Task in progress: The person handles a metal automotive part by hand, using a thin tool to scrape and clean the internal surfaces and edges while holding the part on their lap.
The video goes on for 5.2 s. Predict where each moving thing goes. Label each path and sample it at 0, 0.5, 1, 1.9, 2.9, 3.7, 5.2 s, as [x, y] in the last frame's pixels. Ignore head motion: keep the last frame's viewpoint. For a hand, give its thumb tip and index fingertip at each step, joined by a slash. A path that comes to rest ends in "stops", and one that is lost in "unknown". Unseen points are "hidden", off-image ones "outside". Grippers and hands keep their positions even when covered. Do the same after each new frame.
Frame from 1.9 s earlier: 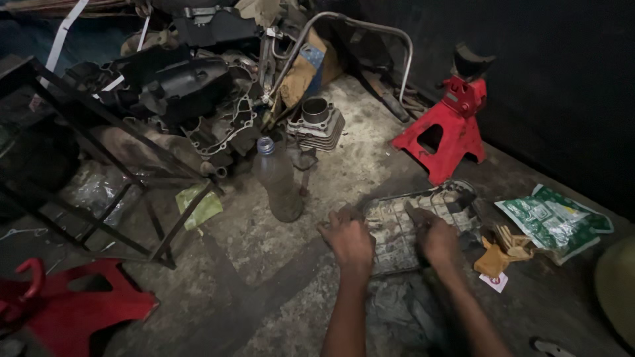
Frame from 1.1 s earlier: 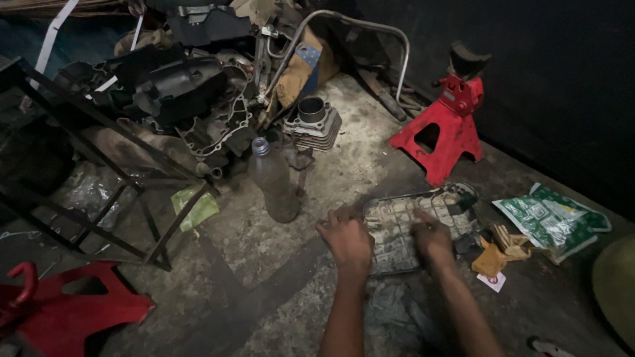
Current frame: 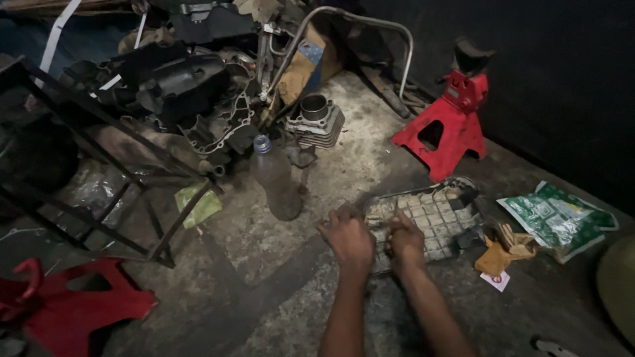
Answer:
dirty grid-ribbed automotive cover: [412, 226] [415, 225] [391, 229] [400, 233] [399, 229] [403, 232] [401, 239]
thin metal scraper blade: [397, 210] [406, 210] [414, 195] [412, 214] [407, 212] [429, 211] [426, 211]
left hand: [363, 228]/[360, 221] [363, 227]/[359, 217] [350, 218]/[347, 211] [364, 216]/[362, 209] [364, 212]/[365, 203] [367, 217]/[365, 201] [366, 218]/[365, 224]
right hand: [395, 222]/[394, 210] [402, 216]/[399, 210] [431, 204]/[433, 192] [425, 224]/[423, 212] [423, 223]/[418, 210] [440, 217]/[444, 216] [430, 208]/[430, 198]

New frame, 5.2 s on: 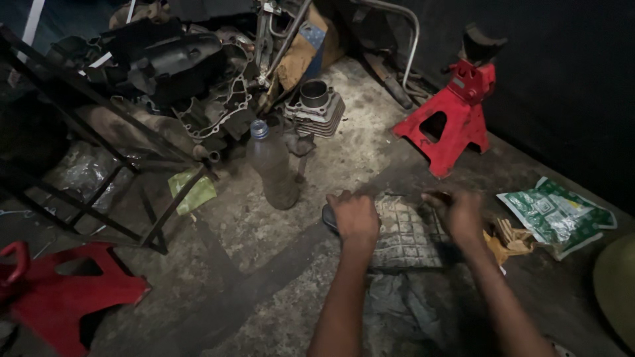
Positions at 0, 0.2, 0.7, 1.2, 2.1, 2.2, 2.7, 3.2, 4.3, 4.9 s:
thin metal scraper blade: [429, 201] [436, 197] [432, 194] [433, 197] [429, 201] [418, 205] [412, 211] stops
right hand: [433, 199]/[433, 189] [439, 200]/[432, 187] [435, 191]/[432, 179] [436, 196]/[431, 185] [440, 202]/[431, 189] [432, 203]/[428, 190] [438, 215]/[428, 199] [432, 231]/[428, 212] [413, 229]/[412, 218] [410, 224]/[413, 213]

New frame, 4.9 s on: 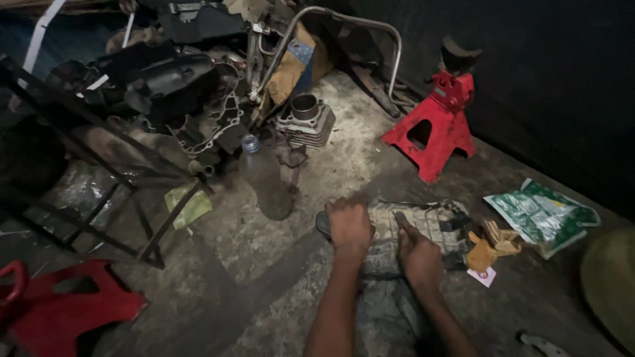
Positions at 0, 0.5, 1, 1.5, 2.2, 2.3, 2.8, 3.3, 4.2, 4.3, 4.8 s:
thin metal scraper blade: [403, 222] [397, 220] [400, 222] [411, 215] [415, 221] [412, 220] [405, 219] [406, 219] [412, 217] stops
left hand: [364, 224]/[361, 214] [365, 223]/[362, 202] [366, 221]/[360, 219] [365, 215]/[364, 197] [369, 225]/[364, 203] [365, 223]/[361, 217] [368, 216]/[367, 196] [364, 216]/[362, 204] [367, 217]/[362, 197] [367, 220]/[363, 199] [365, 220]/[364, 212]
right hand: [400, 231]/[402, 220] [400, 230]/[402, 221] [400, 229]/[402, 225] [407, 228]/[408, 215] [421, 225]/[422, 224] [412, 227]/[414, 223] [404, 226]/[402, 217] [405, 227]/[405, 217] [411, 227]/[409, 216] [415, 225]/[412, 216] [410, 215]/[424, 220]

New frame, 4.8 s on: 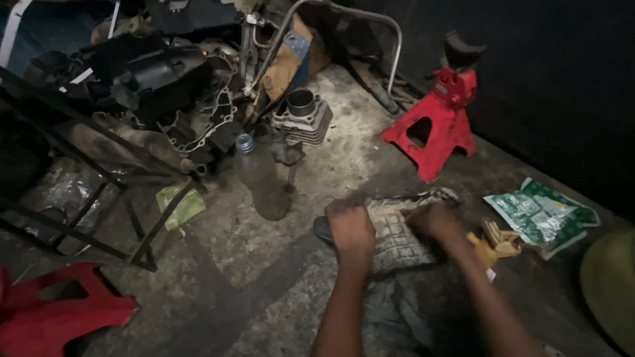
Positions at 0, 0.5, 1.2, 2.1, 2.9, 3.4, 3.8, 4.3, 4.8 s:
left hand: [362, 219]/[361, 211] [363, 213]/[362, 195] [360, 215]/[362, 194] [364, 221]/[361, 204] [362, 212]/[364, 195] [364, 216]/[365, 197] [364, 214]/[367, 200] [362, 213]/[364, 197] [362, 211]/[363, 195]
right hand: [407, 213]/[421, 218] [420, 214]/[420, 216] [412, 217]/[416, 211] [411, 219]/[421, 227] [421, 219]/[418, 217] [420, 220]/[417, 221] [427, 217]/[420, 222] [405, 226]/[406, 220] [404, 220]/[410, 220]

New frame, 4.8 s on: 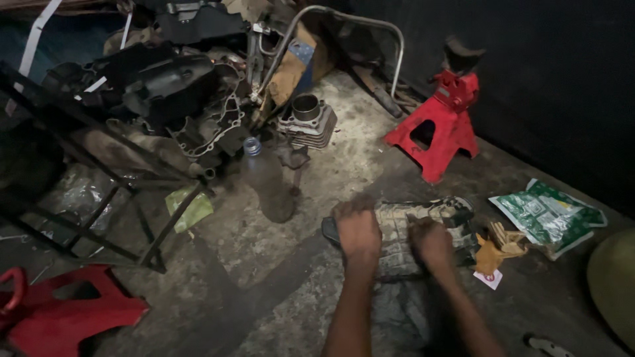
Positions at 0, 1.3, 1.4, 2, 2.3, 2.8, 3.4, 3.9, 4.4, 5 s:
thin metal scraper blade: [413, 221] [404, 220] [401, 223] [401, 220] [409, 217] [407, 224] [407, 220] [434, 218] [415, 240] [403, 242]
left hand: [368, 214]/[369, 199] [372, 215]/[370, 202] [373, 219]/[367, 203] [372, 215]/[368, 208] [376, 217]/[372, 210] [374, 218]/[375, 204] [373, 218]/[372, 203] [373, 225]/[366, 202] [358, 225]/[348, 224] [359, 226]/[358, 228]
right hand: [411, 224]/[417, 224] [399, 224]/[409, 222] [400, 233]/[407, 229] [403, 229]/[407, 227] [415, 228]/[409, 220] [405, 232]/[408, 231] [402, 225]/[414, 222] [437, 226]/[440, 213] [427, 248]/[423, 231] [404, 245]/[407, 237]

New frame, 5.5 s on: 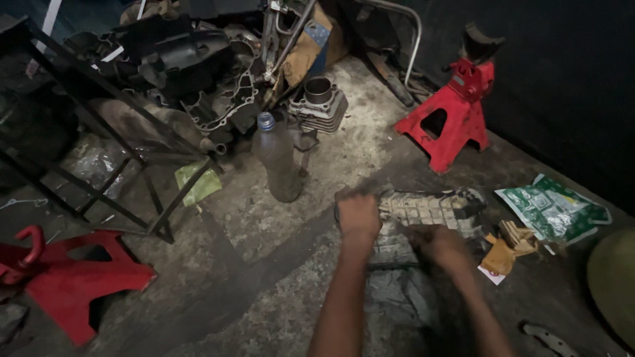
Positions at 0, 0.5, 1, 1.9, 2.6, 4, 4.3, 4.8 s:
dirty grid-ribbed automotive cover: [409, 224] [411, 210] [413, 211] [414, 208] [414, 208] [400, 179] [404, 180] [403, 168]
thin metal scraper blade: [410, 233] [406, 229] [403, 229] [407, 224] [412, 223] [400, 218] [385, 216] [387, 204]
left hand: [370, 212]/[370, 212] [369, 211]/[370, 216] [371, 212]/[372, 215] [436, 238]/[424, 219] [431, 238]/[426, 224] [373, 214]/[368, 220] [374, 217]/[370, 220] [379, 212]/[376, 219]
right hand: [413, 239]/[414, 230] [409, 233]/[415, 227] [424, 226]/[426, 228] [410, 233]/[419, 220] [410, 231]/[418, 220] [409, 225]/[404, 214] [394, 224]/[398, 222] [395, 205]/[396, 206]

